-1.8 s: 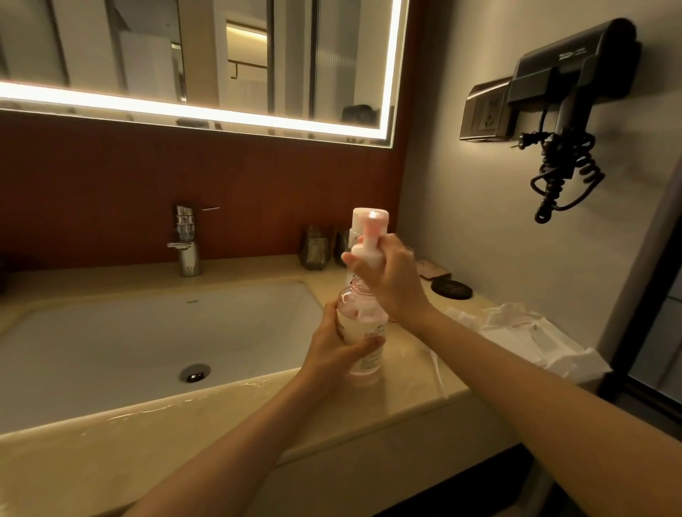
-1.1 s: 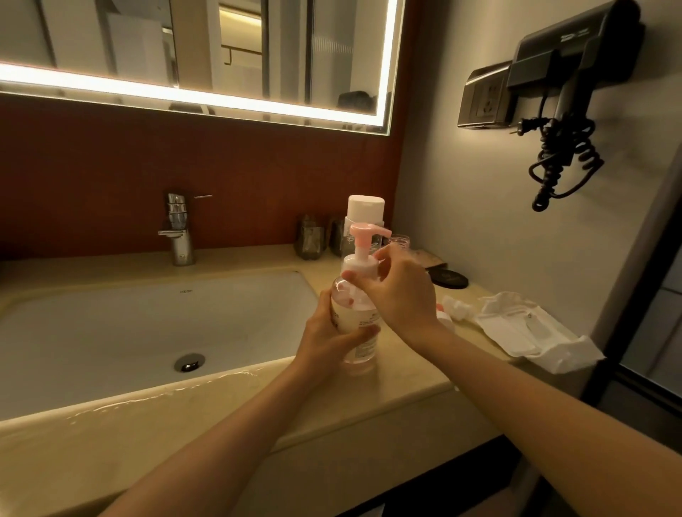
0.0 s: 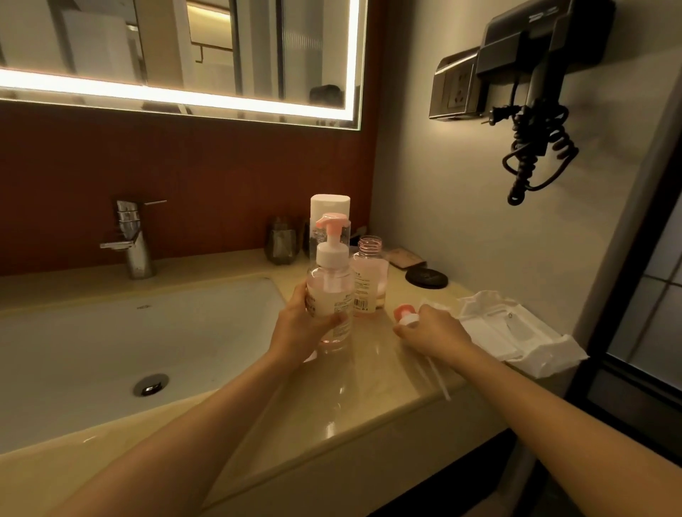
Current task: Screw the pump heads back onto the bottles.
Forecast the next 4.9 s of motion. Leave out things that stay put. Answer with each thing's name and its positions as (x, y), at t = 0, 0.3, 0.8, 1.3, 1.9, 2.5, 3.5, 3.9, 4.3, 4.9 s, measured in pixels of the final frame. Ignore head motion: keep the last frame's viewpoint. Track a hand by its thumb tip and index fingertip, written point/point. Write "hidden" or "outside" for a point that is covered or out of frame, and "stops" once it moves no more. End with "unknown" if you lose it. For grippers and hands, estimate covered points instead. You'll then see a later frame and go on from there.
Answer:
pink soap bottle: (330, 305) (328, 288) (325, 282) (325, 282) (325, 282) (325, 282) (325, 282) (325, 282) hidden hidden
pink soap bottle: (369, 279) (369, 279) (369, 279) (369, 279) (369, 279) (362, 317) (350, 305) (325, 317) hidden hidden
pink and white pump head: (332, 247) (328, 237) (326, 234) (326, 234) (326, 234) (326, 234) (326, 234) (326, 234) hidden hidden
pink and white pump head: (410, 319) (408, 254) (416, 151) (367, 212) (373, 233) (366, 256) (358, 246) (333, 254) hidden hidden
left hand: (345, 312)/(321, 275) (340, 298)/(318, 265) (352, 279)/(338, 256) (348, 287)/(342, 275) (342, 304)/(335, 287) (382, 320)/(349, 280) (349, 318)/(321, 278) (50, 320)/(21, 302) outside outside
right hand: (393, 323)/(413, 322) (397, 254)/(405, 262) (398, 156)/(429, 148) (352, 226)/(374, 208) (358, 241)/(378, 227) (338, 250)/(340, 236) (349, 254)/(360, 238) (72, 285)/(88, 268) outside outside

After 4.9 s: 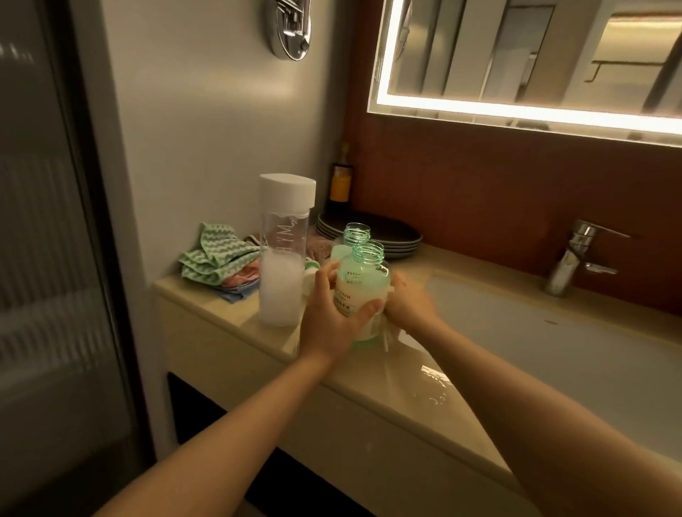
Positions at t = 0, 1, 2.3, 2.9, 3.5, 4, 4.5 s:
green soap bottle: (361, 293) (365, 294) (366, 298) (367, 302) (394, 289) (389, 267) (389, 267)
green and white pump head: hidden (455, 154) (379, 229) (375, 237) (406, 231) (403, 218) (403, 218)
left hand: (386, 302)/(342, 263) (380, 306)/(343, 265) (381, 308)/(343, 264) (381, 309)/(345, 267) (363, 309)/(352, 271) (345, 299)/(345, 276) (260, 283)/(273, 290)
right hand: (380, 294)/(384, 280) (438, 149)/(464, 156) (345, 235)/(369, 214) (368, 242)/(395, 241) (375, 269)/(401, 247) (390, 267)/(398, 270) (306, 304)/(315, 311)

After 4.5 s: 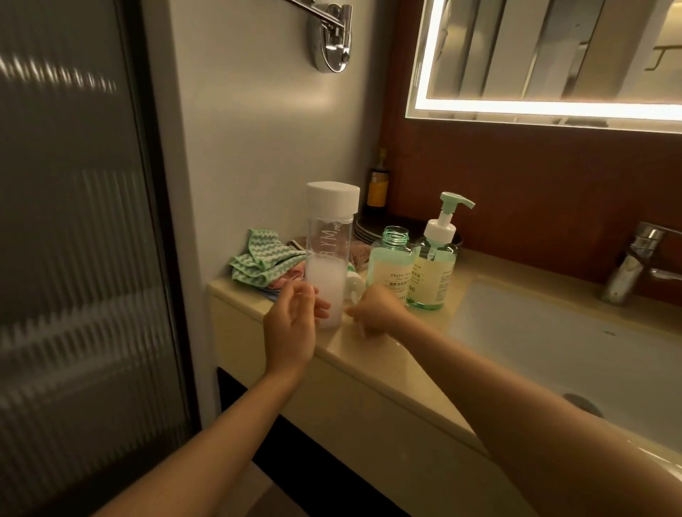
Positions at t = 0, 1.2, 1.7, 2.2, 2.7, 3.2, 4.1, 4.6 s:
green and white pump head: (354, 284) (454, 131) (424, 185) (413, 206) (402, 217) (396, 225) (385, 225) (381, 220)
left hand: (306, 285)/(318, 292) (393, 258)/(374, 230) (404, 274)/(371, 246) (404, 275)/(373, 248) (408, 282)/(373, 251) (410, 282)/(368, 247) (398, 281)/(362, 247) (387, 280)/(358, 239)
right hand: (347, 307)/(356, 314) (418, 179)/(417, 195) (386, 219)/(395, 229) (394, 225)/(426, 186) (383, 230)/(399, 212) (389, 221)/(409, 223) (427, 223)/(466, 213) (431, 238)/(473, 218)

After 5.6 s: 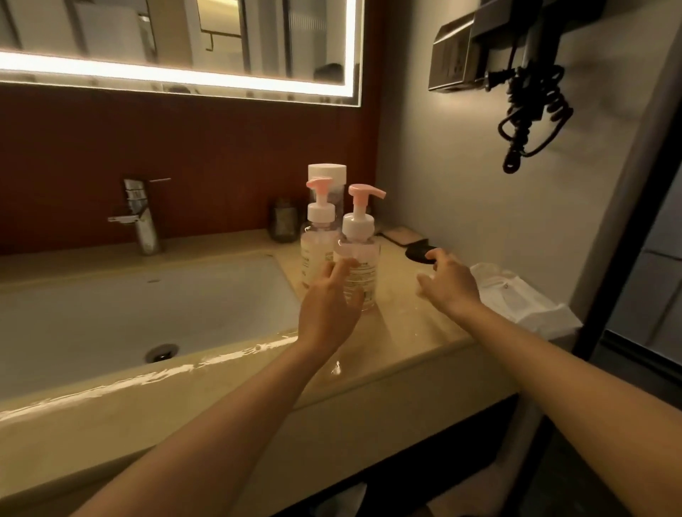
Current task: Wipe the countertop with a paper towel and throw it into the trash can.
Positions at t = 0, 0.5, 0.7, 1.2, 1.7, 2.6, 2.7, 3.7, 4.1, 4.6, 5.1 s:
white paper towel: hidden (410, 268) (386, 273) (314, 282) (284, 307) (335, 352) (329, 354) (374, 281) (385, 318) (188, 377) outside
left hand: (360, 284)/(354, 258) (380, 273)/(375, 255) (385, 278)/(378, 260) (303, 276)/(317, 275) (276, 274)/(285, 311) (300, 333)/(282, 295) (301, 314)/(292, 279) (370, 289)/(365, 273) (375, 323)/(372, 302) (168, 403)/(183, 359) outside
right hand: (423, 270)/(428, 252) (412, 253)/(417, 249) (387, 260)/(389, 261) (334, 273)/(331, 280) (308, 265)/(305, 275) (408, 312)/(399, 302) (380, 303)/(368, 297) (381, 282)/(379, 269) (393, 317)/(389, 296) (193, 384)/(211, 345) outside

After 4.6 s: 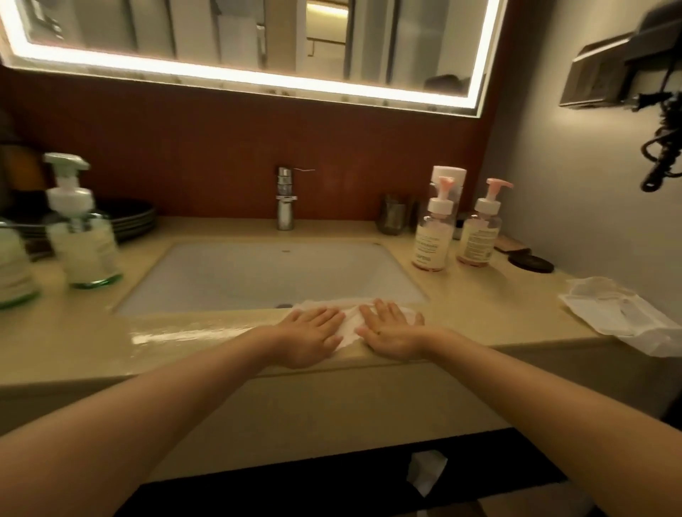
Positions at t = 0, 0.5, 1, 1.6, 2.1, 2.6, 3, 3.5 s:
white paper towel: (351, 320) (180, 330) (69, 321) (106, 278) (78, 294) (65, 345) (286, 322) (517, 332)
left hand: (341, 334)/(344, 308) (164, 347)/(178, 316) (54, 329)/(61, 306) (100, 284)/(87, 271) (68, 302)/(61, 284) (41, 360)/(47, 331) (273, 329)/(272, 306) (503, 326)/(500, 320)
right hand: (356, 325)/(360, 302) (182, 337)/(204, 308) (74, 322)/(93, 296) (113, 278)/(119, 263) (88, 293)/(96, 275) (73, 351)/(91, 318) (296, 325)/(297, 301) (537, 333)/(525, 320)

